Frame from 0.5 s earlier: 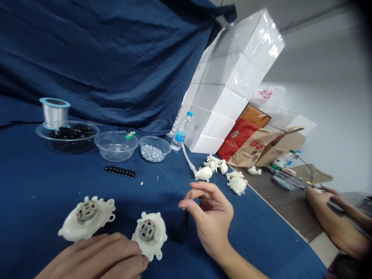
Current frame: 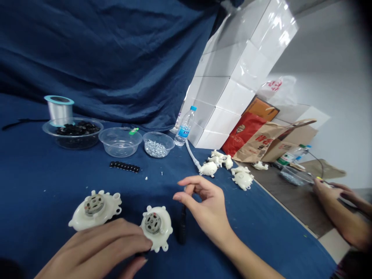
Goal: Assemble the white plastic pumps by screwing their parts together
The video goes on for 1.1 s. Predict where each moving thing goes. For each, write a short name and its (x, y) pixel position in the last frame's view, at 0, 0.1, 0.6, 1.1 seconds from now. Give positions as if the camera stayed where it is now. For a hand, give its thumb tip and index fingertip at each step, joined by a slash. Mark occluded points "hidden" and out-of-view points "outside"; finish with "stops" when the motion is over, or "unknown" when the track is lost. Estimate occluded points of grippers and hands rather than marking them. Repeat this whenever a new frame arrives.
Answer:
black screwdriver: (183, 221) (185, 226) (187, 242) hidden
small black plastic part: hidden hidden (138, 225) (150, 242)
right hand: (174, 192)/(180, 185) (172, 189)/(176, 184) (167, 206)/(163, 196) (155, 249)/(150, 240)

